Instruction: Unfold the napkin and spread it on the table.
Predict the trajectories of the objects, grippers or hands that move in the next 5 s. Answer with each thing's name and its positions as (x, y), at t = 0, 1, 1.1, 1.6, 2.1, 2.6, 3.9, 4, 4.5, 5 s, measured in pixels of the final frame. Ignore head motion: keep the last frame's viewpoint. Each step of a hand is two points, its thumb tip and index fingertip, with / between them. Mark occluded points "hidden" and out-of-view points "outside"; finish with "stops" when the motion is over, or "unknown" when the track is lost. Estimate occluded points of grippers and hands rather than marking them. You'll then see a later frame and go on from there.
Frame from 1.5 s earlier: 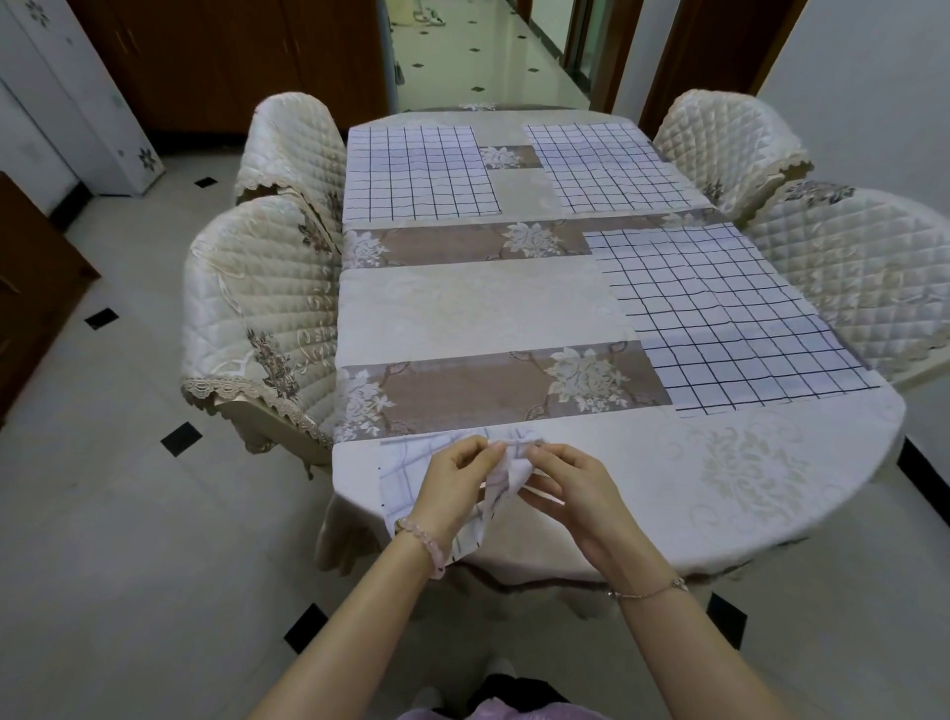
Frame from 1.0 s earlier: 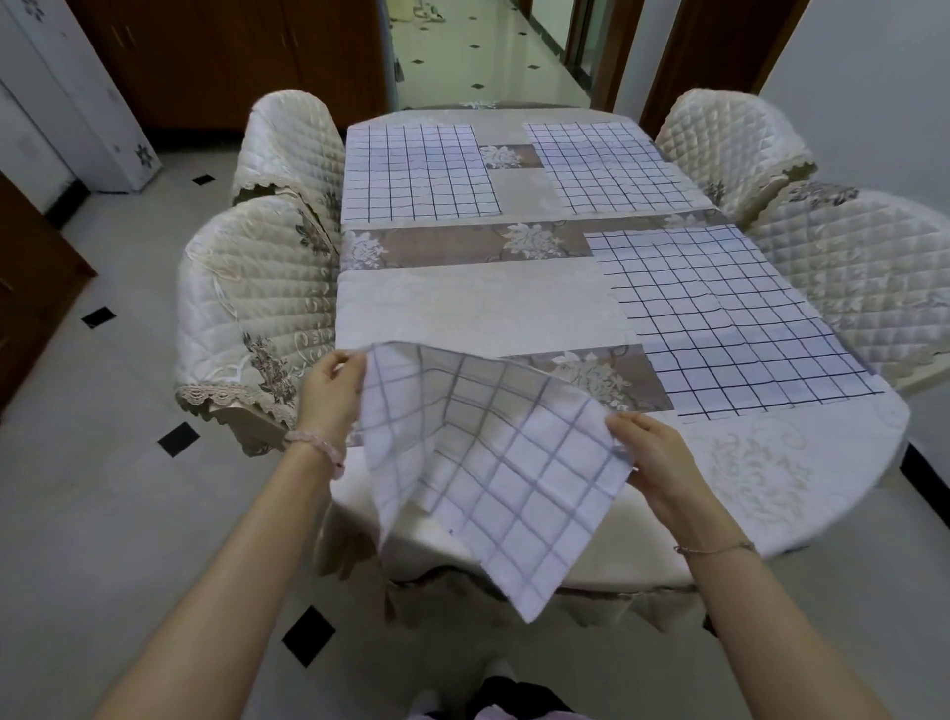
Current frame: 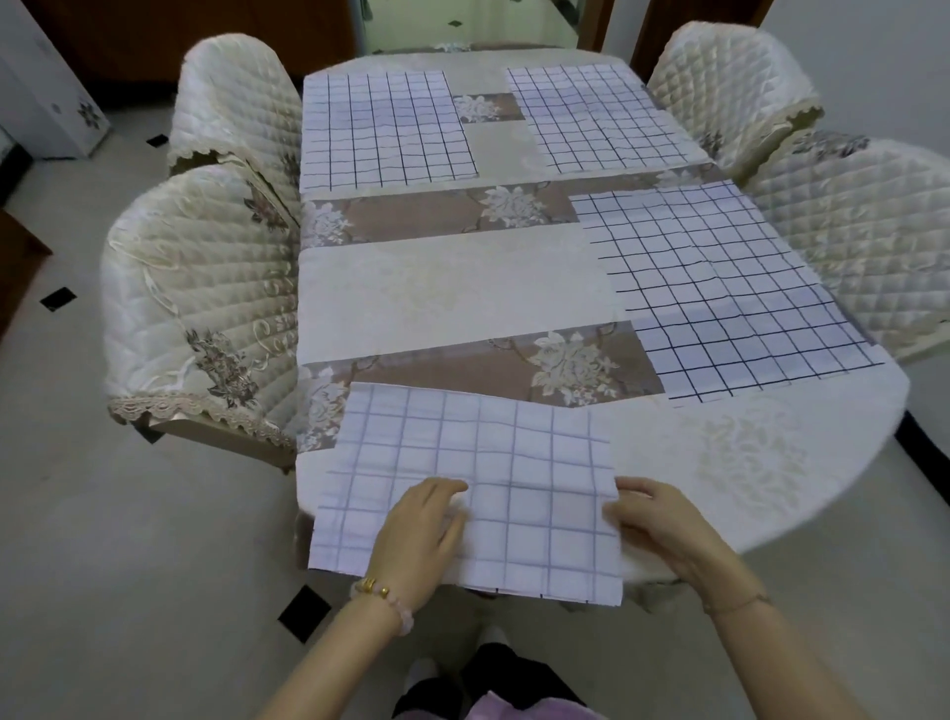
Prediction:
white grid-patterned napkin: (475, 493) (502, 479) (497, 492) (483, 494) (480, 487) (420, 533) outside outside outside (149, 159)
left hand: (464, 503)/(468, 478) (386, 373)/(390, 386) (356, 335)/(362, 344) (353, 354)/(352, 363) (318, 370)/(320, 378) (234, 535)/(226, 512) outside outside outside (177, 34)/(179, 26)
right hand: (606, 511)/(594, 491) (623, 417)/(621, 448) (636, 392)/(627, 407) (614, 370)/(613, 377) (628, 411)/(630, 400) (554, 442)/(562, 459) (39, 403)/(43, 415) (51, 374)/(52, 387) (88, 132)/(80, 136) (284, 195)/(309, 209)

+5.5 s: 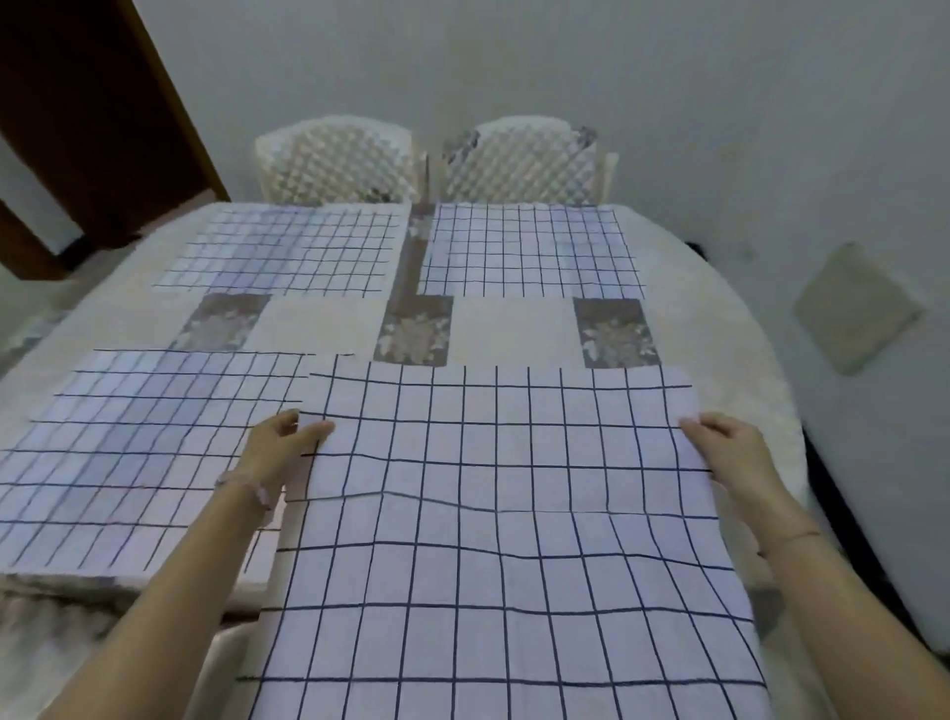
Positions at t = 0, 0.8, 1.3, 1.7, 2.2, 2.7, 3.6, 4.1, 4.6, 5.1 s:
white grid-patterned napkin: (502, 534) (523, 459) (519, 459) (517, 464) (517, 460) (477, 478) (477, 478) hidden hidden hidden
left hand: (336, 423)/(326, 431) (393, 382)/(388, 388) (423, 412)/(414, 404) (423, 431)/(415, 394) (416, 427)/(414, 405) (323, 631)/(336, 634) unknown
right hand: (683, 420)/(682, 434) (652, 384)/(657, 393) (639, 469)/(626, 455) (625, 520)/(626, 504) (637, 505)/(629, 486) (650, 621)/(625, 633) unknown

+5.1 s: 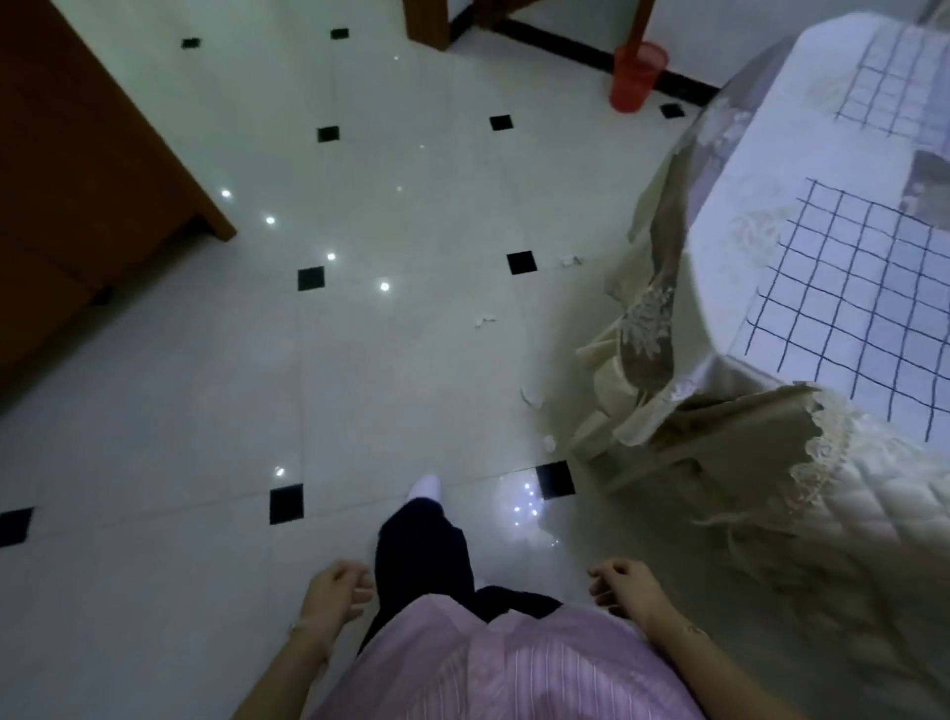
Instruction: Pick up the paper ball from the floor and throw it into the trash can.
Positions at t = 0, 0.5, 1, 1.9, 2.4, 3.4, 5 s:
twisted white paper scrap: (530, 398) (530, 398) (530, 398) (503, 384) (451, 267) (324, 298) outside
small white paper wad: (549, 442) (549, 442) (549, 442) (532, 436) (545, 331) (500, 238) outside
left hand: (362, 572)/(372, 580) (409, 343)/(410, 350) (484, 369)/(485, 372) (503, 382)/(499, 385) (456, 267)/(444, 279) (332, 303)/(332, 312) outside
right hand: (600, 580)/(592, 588) (541, 462)/(530, 464) (540, 429)/(538, 428) (537, 443)/(534, 445) (552, 345)/(546, 346) (509, 255)/(505, 255) outside

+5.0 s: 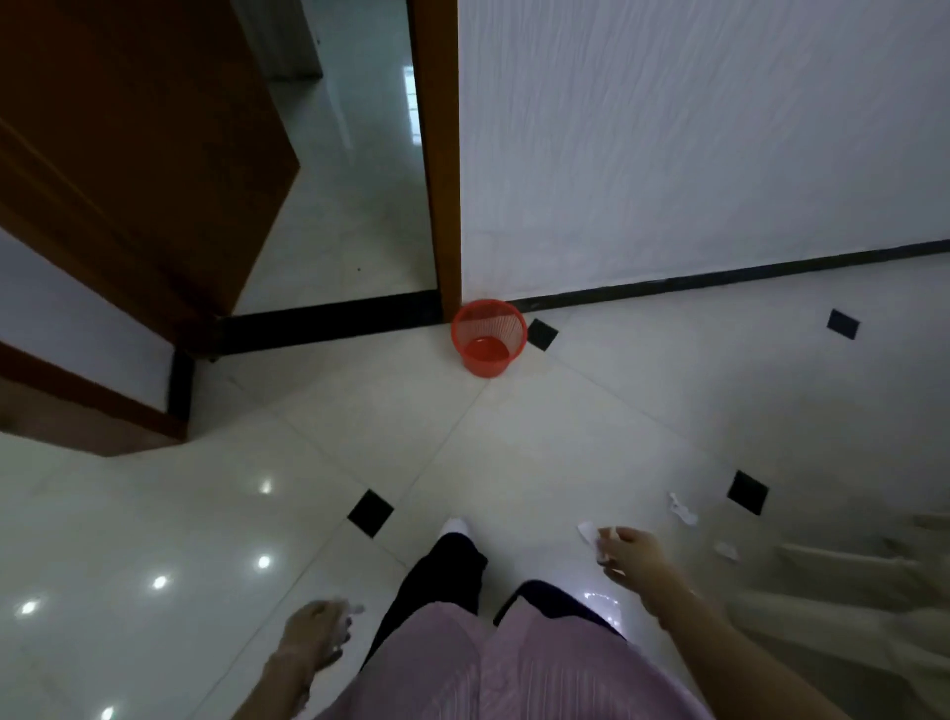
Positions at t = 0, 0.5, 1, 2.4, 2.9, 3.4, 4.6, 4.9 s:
twisted white paper scrap: (346, 613) (401, 386) (450, 338) (489, 339) stops
small white paper wad: (589, 534) (566, 459) (515, 350) (498, 359) stops
long crumpled white paper: (681, 509) (681, 509) (681, 509) (681, 509) (681, 509) (681, 509) (680, 496) (710, 445)
tiny white paper wad: (726, 551) (726, 551) (726, 551) (726, 551) (726, 551) (726, 551) (711, 540) (760, 527)
left hand: (351, 596)/(354, 612) (414, 346)/(414, 357) (470, 292)/(471, 301) unknown
right hand: (594, 545)/(594, 547) (576, 423)/(568, 424) (526, 304)/(524, 298) unknown

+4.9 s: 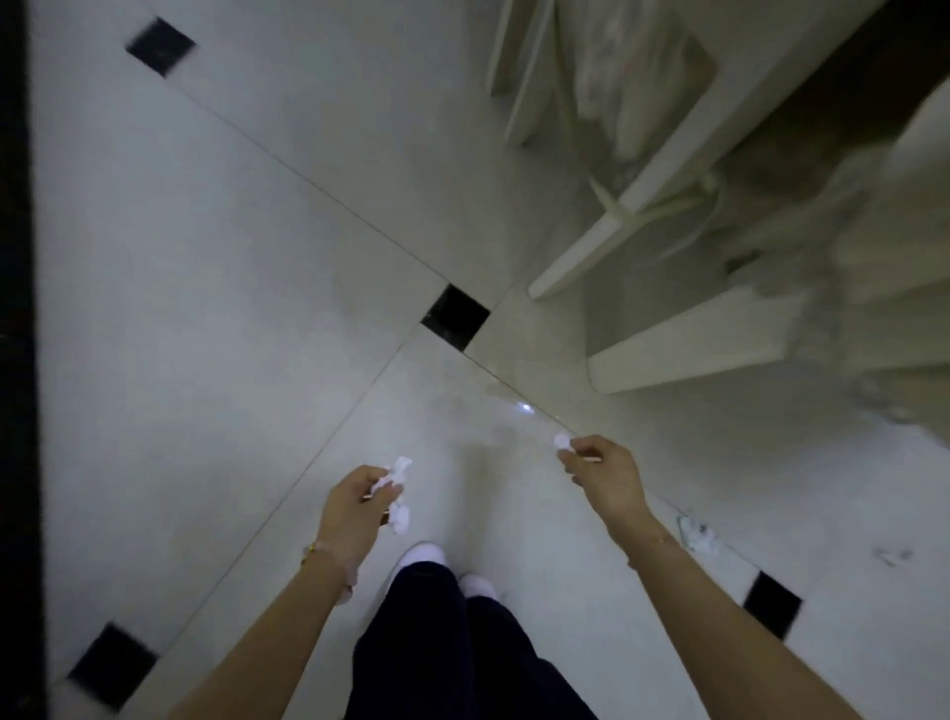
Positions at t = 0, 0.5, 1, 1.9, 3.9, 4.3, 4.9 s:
long crumpled white paper: (395, 490) outside outside outside stops
tiny white paper wad: (563, 442) outside outside hidden hidden hidden hidden
left hand: (398, 485)/(397, 493) outside unknown
right hand: (554, 441)/(562, 454) outside outside outside unknown

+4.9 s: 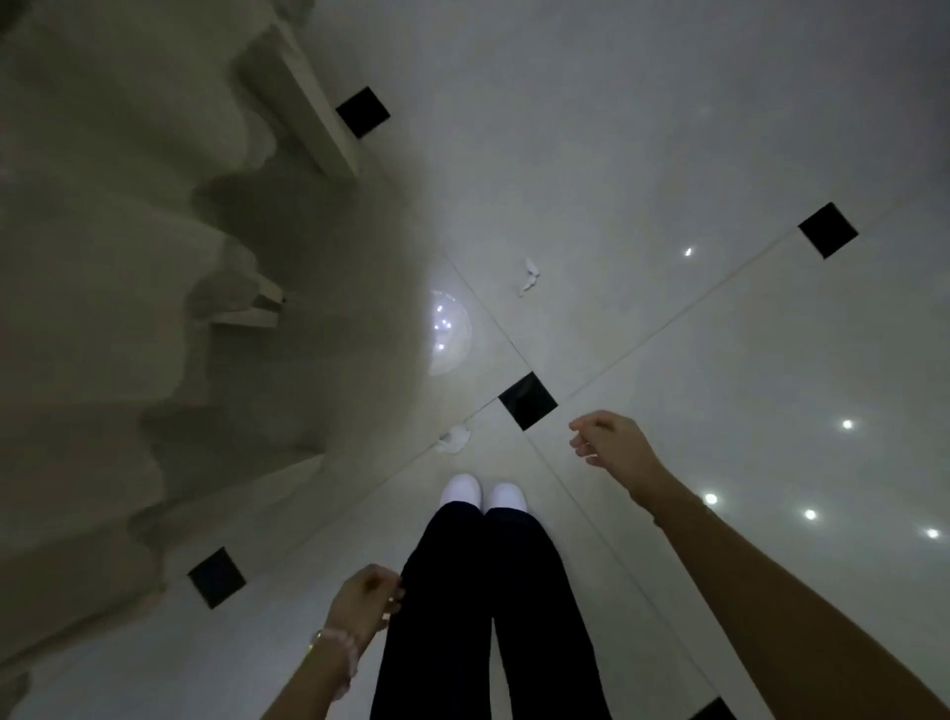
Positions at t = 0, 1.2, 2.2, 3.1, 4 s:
large white paper ball: (453, 438) (431, 390) outside outside outside
thin crumpled white paper: (530, 276) (541, 325) outside outside outside
left hand: (392, 582)/(400, 592) (431, 382)/(430, 383) outside outside outside
right hand: (586, 430)/(573, 435) (542, 328)/(543, 326) (393, 665)/(397, 671) outside outside

